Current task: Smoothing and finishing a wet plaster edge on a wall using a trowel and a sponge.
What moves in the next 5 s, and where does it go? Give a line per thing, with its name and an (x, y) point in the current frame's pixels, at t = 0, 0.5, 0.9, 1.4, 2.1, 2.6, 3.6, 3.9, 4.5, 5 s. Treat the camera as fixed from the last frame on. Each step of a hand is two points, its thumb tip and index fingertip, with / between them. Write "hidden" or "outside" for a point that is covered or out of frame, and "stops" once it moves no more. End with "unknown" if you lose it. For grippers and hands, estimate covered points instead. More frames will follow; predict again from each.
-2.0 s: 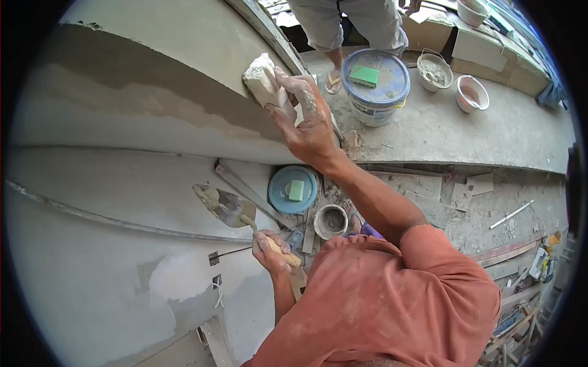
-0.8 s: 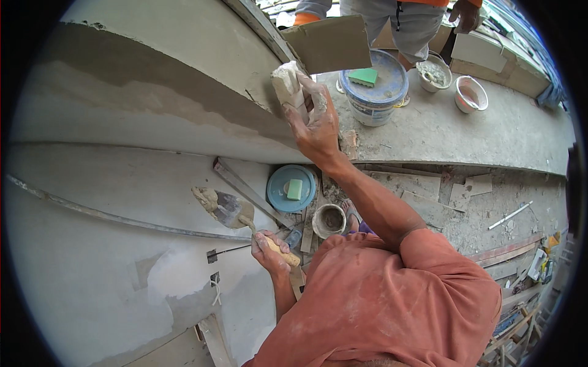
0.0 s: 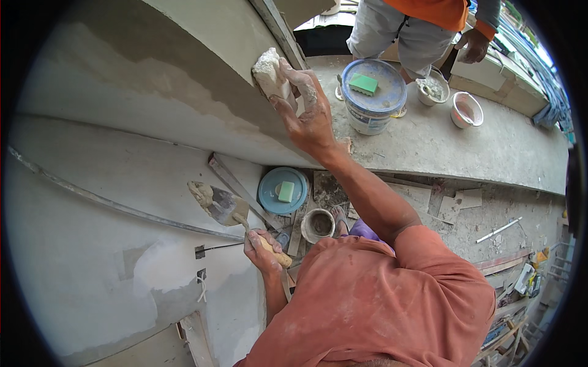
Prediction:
white foam block: (272, 76) (266, 69) (270, 68) (275, 76) (266, 65) (281, 87) (280, 89) (295, 85) (275, 75) (293, 74)
right hand: (277, 100)/(283, 65) (272, 96)/(279, 58) (277, 92)/(283, 58) (282, 101)/(286, 68) (275, 92)/(280, 57) (287, 111)/(294, 80) (286, 112)/(292, 81) (295, 103)/(302, 76) (282, 102)/(290, 69) (295, 93)/(302, 67)

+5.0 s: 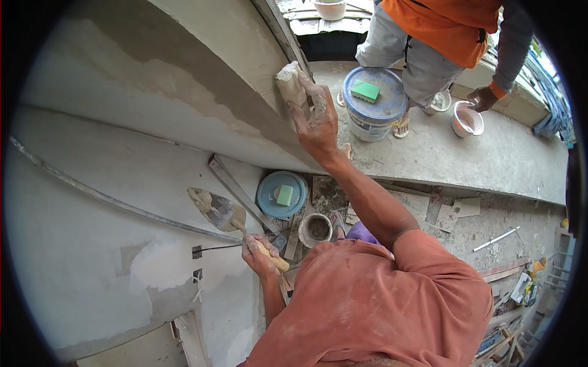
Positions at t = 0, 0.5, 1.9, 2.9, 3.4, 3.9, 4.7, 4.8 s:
white foam block: (291, 85) (286, 78) (289, 82) (244, 71) (294, 108) (295, 114) (274, 104) (288, 108)
right hand: (292, 104)/(300, 78) (291, 101)/(299, 70) (290, 97)/(299, 68) (252, 101)/(261, 57) (291, 123)/(302, 99) (293, 130)/(303, 105) (278, 126)/(287, 100) (287, 129)/(296, 108)

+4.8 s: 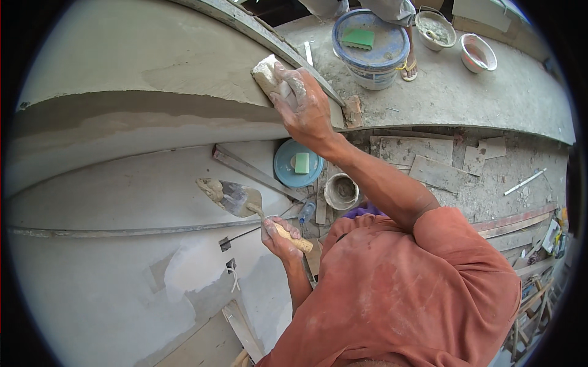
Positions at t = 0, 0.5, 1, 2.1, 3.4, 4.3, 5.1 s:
pointed trowel with wooden handle: (249, 206) (249, 207) (248, 208) (253, 197) (331, 204) (393, 164) (532, 194)
white foam block: (270, 76) (286, 86) (284, 86) (322, 123) (392, 50) stops
green ridged sponge float: (357, 38) (357, 38) (357, 38) (357, 38) (357, 38) (467, 236) (553, 256)
left hand: (263, 221)/(277, 221) (263, 222)/(277, 222) (262, 223)/(275, 223) (261, 209)/(277, 211) (333, 220)/(338, 229) (384, 181)/(378, 189) (527, 219)/(524, 209)
right hand: (276, 98)/(279, 73) (288, 102)/(292, 78) (283, 104)/(289, 80) (323, 123)/(326, 106) (362, 49)/(359, 27) (439, 233)/(468, 236) (518, 244)/(540, 245)

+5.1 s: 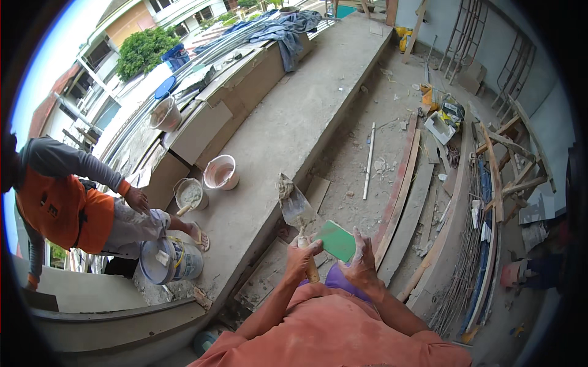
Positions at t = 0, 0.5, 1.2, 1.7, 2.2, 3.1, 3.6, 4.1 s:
pointed trowel with wooden handle: (300, 221) (327, 139) (307, 76) (286, 48) (263, 35) (274, 52) (278, 60) (271, 49)
green ridged sponge float: (336, 241) (363, 155) (331, 64) (300, 37) (277, 23) (271, 34) (271, 42) (270, 31)
red-handled snips: hidden hidden hidden (207, 80) (207, 80) (207, 80) (207, 80) (205, 64)
left hand: (319, 240)/(315, 234) (348, 154)/(341, 155) (325, 77)/(323, 82) (304, 44)/(298, 51) (279, 29)/(274, 35) (282, 37)/(281, 45) (283, 42)/(284, 50) (275, 35)/(275, 44)
right hand: (343, 259)/(355, 230) (378, 151)/(358, 162) (340, 65)/(330, 74) (309, 45)/(302, 46) (334, 53)/(335, 56) (216, 69)/(214, 72) (212, 89)/(205, 93) (209, 59)/(212, 62)

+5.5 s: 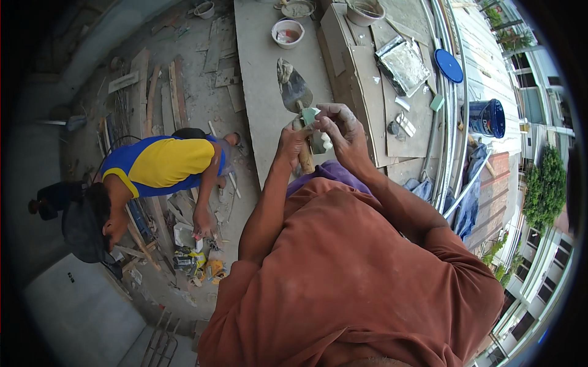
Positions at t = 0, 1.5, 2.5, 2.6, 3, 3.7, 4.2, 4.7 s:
pointed trowel with wooden handle: (299, 106) (265, 31) (276, 39) (276, 38) (266, 31) (256, 38) (247, 35) (232, 50)
green ridged sponge float: (311, 121) outside (299, 9) (300, 8) outside outside outside (250, 8)
left hand: (315, 124)/(314, 117) (279, 41)/(289, 57) (282, 50)/(294, 67) (282, 49)/(294, 67) (272, 48)/(285, 66) (251, 53)/(265, 71) (255, 50)/(268, 66) (236, 66)/(252, 79)
right hand: (317, 126)/(315, 114) (282, 12)/outside (302, 27)/outside (305, 25)/outside (311, 19)/outside outside outside outside/(249, 4)

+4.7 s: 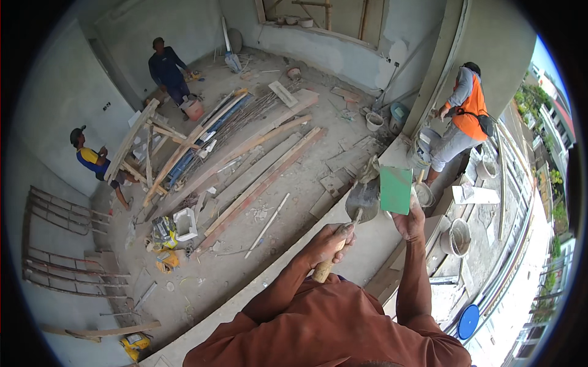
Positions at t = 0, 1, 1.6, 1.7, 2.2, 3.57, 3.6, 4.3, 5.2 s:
pointed trowel with wooden handle: (358, 213) (289, 171) (299, 123) (302, 120) (303, 118) (344, 70) (346, 70) (381, 73) (398, 83)
green ridged sponge float: (395, 190) (383, 198) (386, 155) (386, 158) (373, 161) (378, 129) (377, 130) (376, 121) (398, 82)
left hand: (349, 225)/(347, 241) (276, 178)/(283, 183) (291, 125)/(294, 134) (295, 123)/(298, 131) (297, 119)/(297, 125) (339, 70)/(337, 73) (342, 70)/(339, 73) (377, 71)/(373, 73) (390, 80)/(389, 82)
right hand: (412, 201)/(398, 185) (393, 207)/(379, 196) (396, 158)/(383, 154) (395, 160)/(384, 157) (375, 162)/(377, 161) (377, 125)/(383, 133) (376, 126)/(381, 134) (378, 120)/(379, 125) (394, 81)/(402, 84)

